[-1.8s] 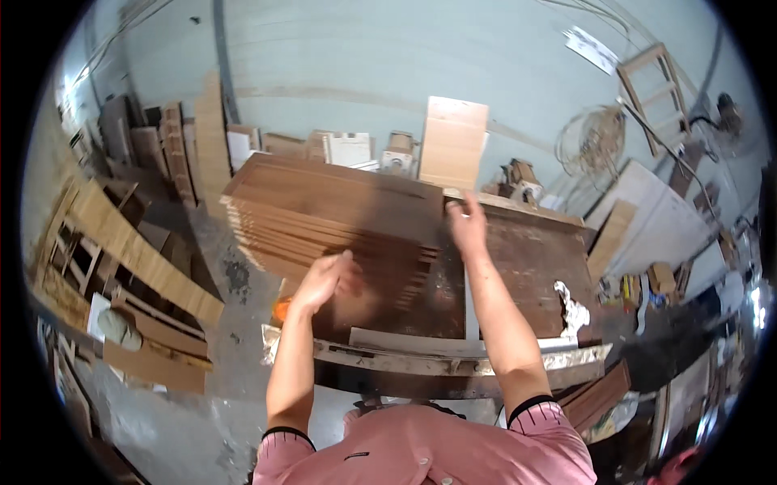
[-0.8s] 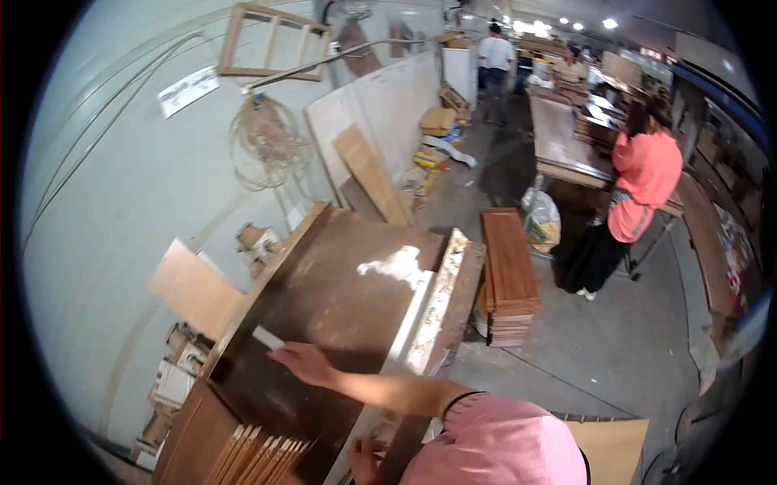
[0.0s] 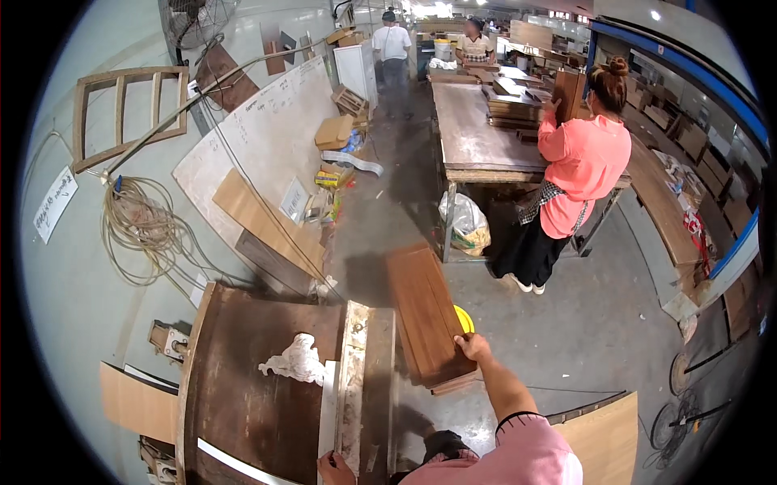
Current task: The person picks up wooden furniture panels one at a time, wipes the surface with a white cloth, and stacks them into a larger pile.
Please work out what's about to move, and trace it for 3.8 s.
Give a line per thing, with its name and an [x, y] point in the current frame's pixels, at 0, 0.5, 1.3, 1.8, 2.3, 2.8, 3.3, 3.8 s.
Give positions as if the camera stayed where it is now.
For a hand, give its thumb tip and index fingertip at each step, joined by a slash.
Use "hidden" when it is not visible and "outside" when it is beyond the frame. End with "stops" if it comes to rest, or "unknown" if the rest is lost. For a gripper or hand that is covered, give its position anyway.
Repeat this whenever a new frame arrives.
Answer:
brown wooden door panel: [429, 313] [419, 310] [269, 423] [255, 435] [259, 436] stops
left hand: [336, 452]/[332, 452] [335, 464]/[332, 461] outside [278, 466]/[266, 470] [264, 461]/[248, 465] [249, 444]/[227, 451] stops
right hand: [453, 338]/[464, 338] [448, 332]/[455, 331] [292, 418]/[284, 401] [289, 437]/[275, 427] [272, 429]/[257, 413] [245, 421]/[238, 413] stops

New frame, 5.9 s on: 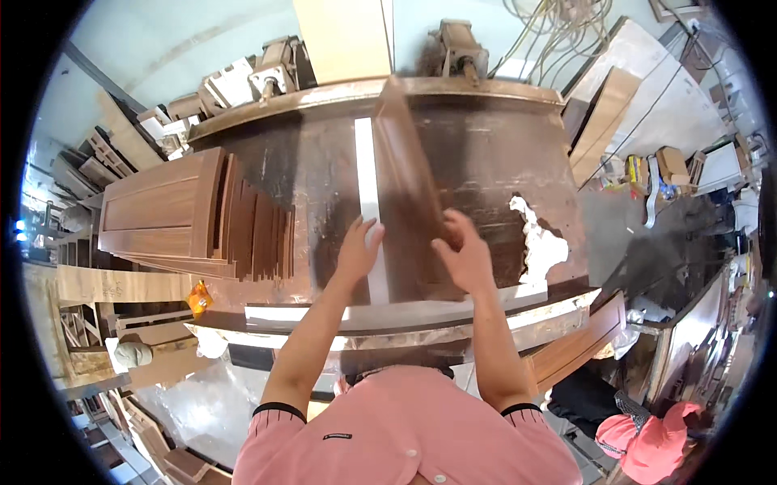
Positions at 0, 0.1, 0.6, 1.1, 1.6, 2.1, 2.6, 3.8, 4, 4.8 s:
brown wooden door panel: [410, 182] [385, 184] [386, 168] [365, 276] [389, 312] [391, 323] [388, 333] [381, 328] [356, 323] [344, 331]
white cloth: [540, 245] [540, 245] [540, 245] [540, 245] [540, 245] [473, 271] [459, 293] [497, 218] [433, 207] [477, 157]
left hand: [382, 234]/[374, 221] [379, 204]/[377, 204] [360, 189]/[366, 177] [317, 256]/[321, 246] [402, 279]/[384, 285] [413, 291]/[395, 290] [416, 298]/[396, 298] [379, 290]/[363, 302] [325, 287]/[319, 306] [294, 305]/[302, 330]
right hand: [440, 241]/[450, 219] [418, 260]/[422, 239] [467, 295]/[476, 277] [353, 366]/[359, 355] [528, 275]/[540, 261] [482, 292]/[490, 281] [462, 295]/[471, 277] [493, 229]/[504, 219] [424, 228]/[428, 205] [461, 159]/[477, 147]

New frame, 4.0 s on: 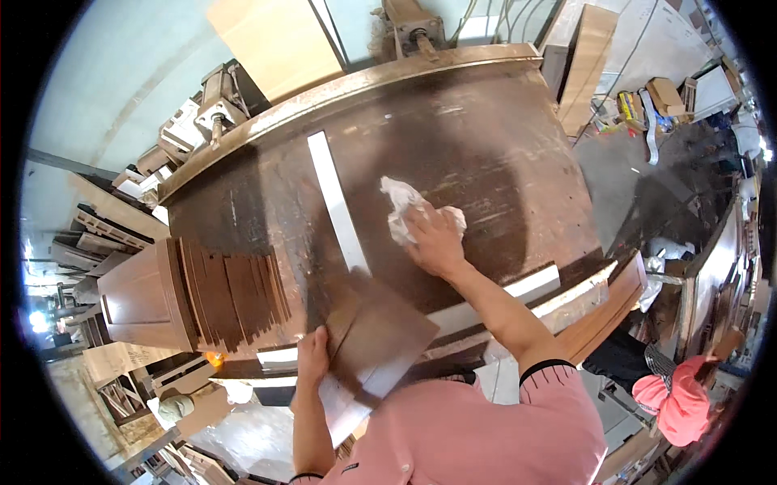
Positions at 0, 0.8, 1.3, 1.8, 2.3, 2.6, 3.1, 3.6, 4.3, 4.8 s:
brown wooden door panel: [364, 349] [353, 361] [352, 255] [161, 291] [130, 305] [132, 309] [164, 266] [165, 259] [145, 308] [145, 308]
white cloth: [415, 215] [454, 142] [505, 209] [505, 209] [505, 209] [505, 209] [505, 209] [505, 209] [505, 209] [504, 203]
left hand: [322, 327]/[323, 343] [296, 354]/[312, 373] [265, 283]/[282, 264] [140, 339]/[140, 308] [127, 332]/[131, 330] [131, 338]/[139, 338] [108, 317]/[112, 309] [108, 331]/[117, 321] [373, 357]/[371, 343] [378, 336]/[377, 322]
right hand: [411, 240]/[409, 215] [436, 149]/[452, 131] [490, 284]/[495, 259] [396, 347]/[406, 287] [154, 287]/[156, 256] [166, 260]/[170, 215] [199, 328]/[197, 299] [192, 337]/[191, 308] [440, 368]/[442, 361] [478, 226]/[495, 203]

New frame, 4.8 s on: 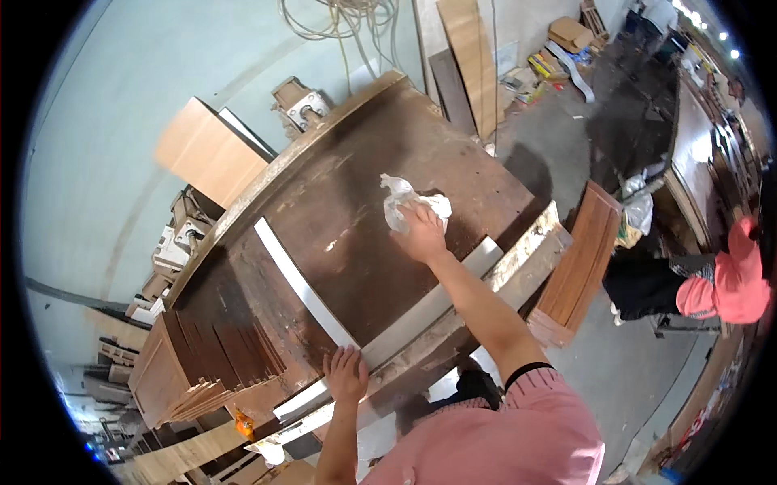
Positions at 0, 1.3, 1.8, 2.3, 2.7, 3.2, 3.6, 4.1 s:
white cloth: [413, 206] [636, 269] [605, 214] [606, 217] [622, 244] [603, 234] [601, 239] [603, 228]
left hand: [363, 362]/[359, 351] [561, 308]/[564, 291] [583, 273]/[576, 251] [578, 275]/[574, 251] [575, 276]/[574, 250] [579, 270]/[576, 246] stops
right hand: [399, 235]/[404, 210] [632, 279]/[633, 275] [595, 230]/[607, 214] [598, 235]/[604, 223] [614, 251]/[617, 242] [601, 250]/[600, 241] [605, 232]/[602, 232] [599, 231]/[602, 232]

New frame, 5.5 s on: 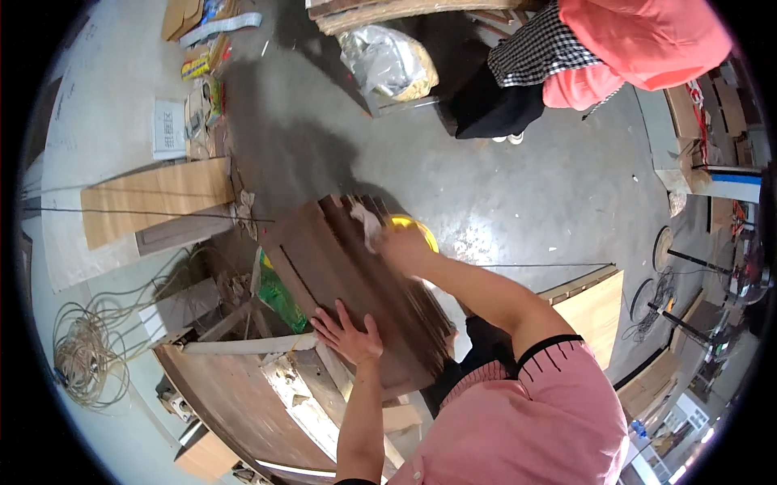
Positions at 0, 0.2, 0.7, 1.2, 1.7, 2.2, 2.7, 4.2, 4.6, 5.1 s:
brown wooden door panel: [342, 301] [342, 301] [342, 301] [342, 301] [342, 301] [342, 301] [381, 249] [295, 446] stops
white cloth: [374, 228] [438, 289] [483, 310] [379, 433] [367, 471] [269, 414] stops
left hand: [366, 315]/[337, 301] [368, 314]/[339, 301] [378, 317]/[354, 303] [395, 466]/[370, 462] outside [336, 469]/[326, 469] [337, 459]/[326, 464] [348, 466]/[338, 464] [313, 463]/[306, 465] [287, 454]/[282, 461]
right hand: [393, 256]/[380, 242] [429, 280]/[421, 272] [477, 291]/[471, 292] [393, 452]/[373, 444] [407, 473]/[385, 463] [300, 442]/[275, 436] [406, 287]/[431, 259] [310, 445]/[291, 439] [288, 446]/[272, 436] [274, 445]/[261, 440]

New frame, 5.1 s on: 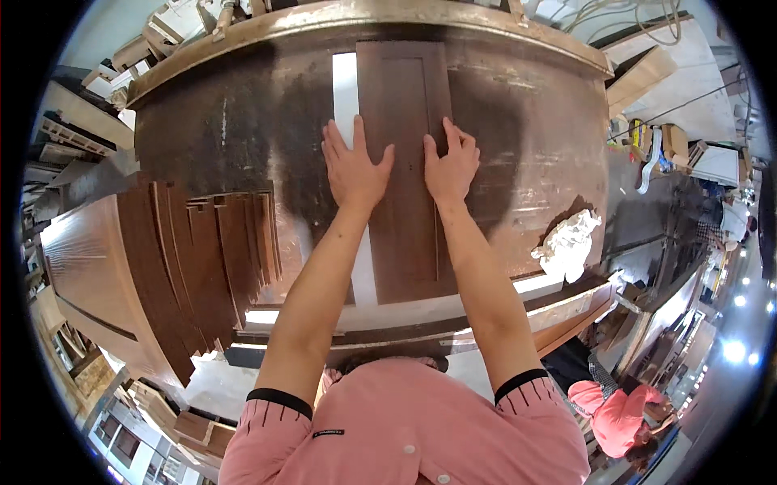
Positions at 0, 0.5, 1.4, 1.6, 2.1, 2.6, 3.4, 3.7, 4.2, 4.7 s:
brown wooden door panel: [407, 164] [406, 173] [403, 170] [398, 171] [405, 171] [409, 165] [85, 237] [77, 228] stops
left hand: [389, 149]/[355, 118] [385, 151]/[354, 120] [386, 150]/[354, 119] [381, 163]/[353, 133] [374, 213]/[358, 190] [388, 218]/[373, 182] [70, 335]/[87, 289] [132, 368]/[164, 338] [353, 325]/[350, 309] [348, 305]/[336, 286]
right hand: [429, 142]/[446, 122] [428, 144]/[443, 128] [425, 147]/[443, 127] [421, 180]/[447, 156] [430, 229]/[449, 207] [460, 309]/[465, 287] [79, 301]/[95, 204] unknown

